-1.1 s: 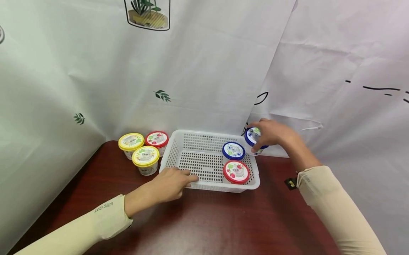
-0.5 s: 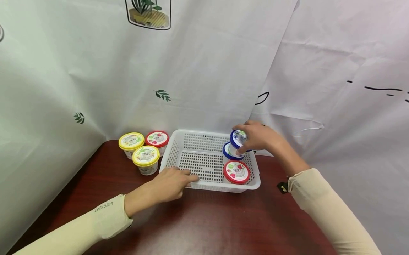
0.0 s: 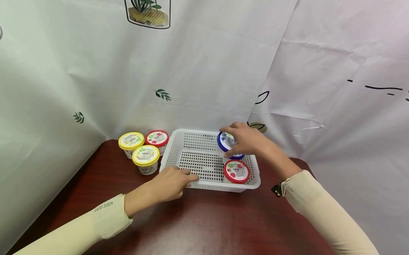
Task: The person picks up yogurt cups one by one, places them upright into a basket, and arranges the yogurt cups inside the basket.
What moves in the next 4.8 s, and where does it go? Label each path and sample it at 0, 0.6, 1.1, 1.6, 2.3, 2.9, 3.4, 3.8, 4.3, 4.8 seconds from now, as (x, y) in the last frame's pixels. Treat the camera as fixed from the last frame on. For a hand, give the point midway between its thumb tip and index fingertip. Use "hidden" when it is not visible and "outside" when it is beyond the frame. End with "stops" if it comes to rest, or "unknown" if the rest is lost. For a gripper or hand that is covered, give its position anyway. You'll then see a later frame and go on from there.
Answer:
yogurt cup with blue lid: (228, 145) (217, 152) (209, 161) (207, 168) (208, 170) stops
left hand: (188, 185) (187, 185) (187, 186) (185, 185) (187, 185) (189, 186) (179, 165) (161, 154) (155, 156) (152, 160)
right hand: (220, 143) (208, 152) (199, 161) (198, 170) (202, 173) (206, 172) (209, 167) (222, 169) (241, 188) (244, 189)

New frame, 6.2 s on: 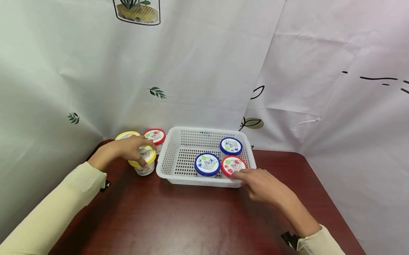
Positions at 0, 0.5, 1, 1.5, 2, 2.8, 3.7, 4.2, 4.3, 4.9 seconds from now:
yogurt cup with yellow lid: (143, 159) (141, 153) (140, 146) (146, 142) (156, 145) (174, 154) (179, 162) stops
left hand: (146, 161) (144, 155) (143, 147) (150, 144) (161, 148) (178, 157) (185, 168) (186, 169) (186, 169) (188, 166)

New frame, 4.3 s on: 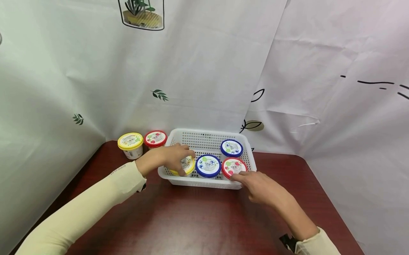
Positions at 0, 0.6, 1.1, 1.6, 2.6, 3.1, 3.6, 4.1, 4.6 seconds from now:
left hand: (188, 170) (190, 167) (187, 157) (175, 146) (147, 141) (137, 141) (134, 142) (132, 142) (129, 149)

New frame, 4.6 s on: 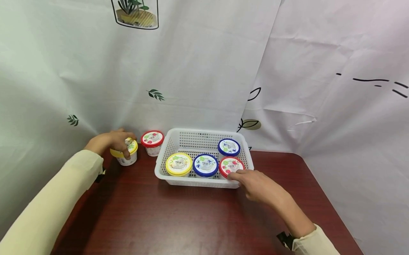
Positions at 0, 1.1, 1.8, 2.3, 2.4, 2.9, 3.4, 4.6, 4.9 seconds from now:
yogurt cup with yellow lid: (125, 151) (134, 146) (163, 139) (172, 141) (175, 141) (179, 140) (185, 139) (192, 146) (193, 146)
left hand: (126, 150) (135, 144) (165, 140) (175, 142) (177, 141) (182, 138) (189, 137) (198, 145) (199, 146)

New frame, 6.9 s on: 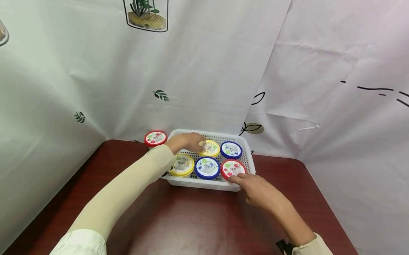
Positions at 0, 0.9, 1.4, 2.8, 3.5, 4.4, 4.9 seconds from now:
yogurt cup with red lid: (156, 141) (156, 141) (156, 141) (155, 145) (153, 147) (152, 137) (155, 132)
left hand: (203, 145) (184, 136) (168, 131) (158, 141) (157, 146) (155, 136) (158, 131)

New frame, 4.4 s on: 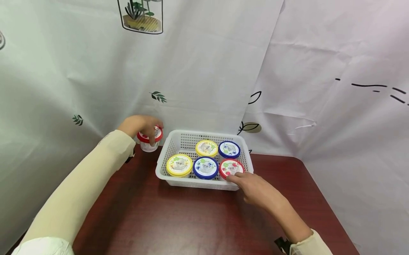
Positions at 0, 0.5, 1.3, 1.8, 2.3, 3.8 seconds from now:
yogurt cup with red lid: (150, 138) (152, 133) (173, 133) (177, 140) (179, 143) (183, 146)
left hand: (153, 137) (156, 132) (178, 132) (182, 139) (184, 142) (188, 147)

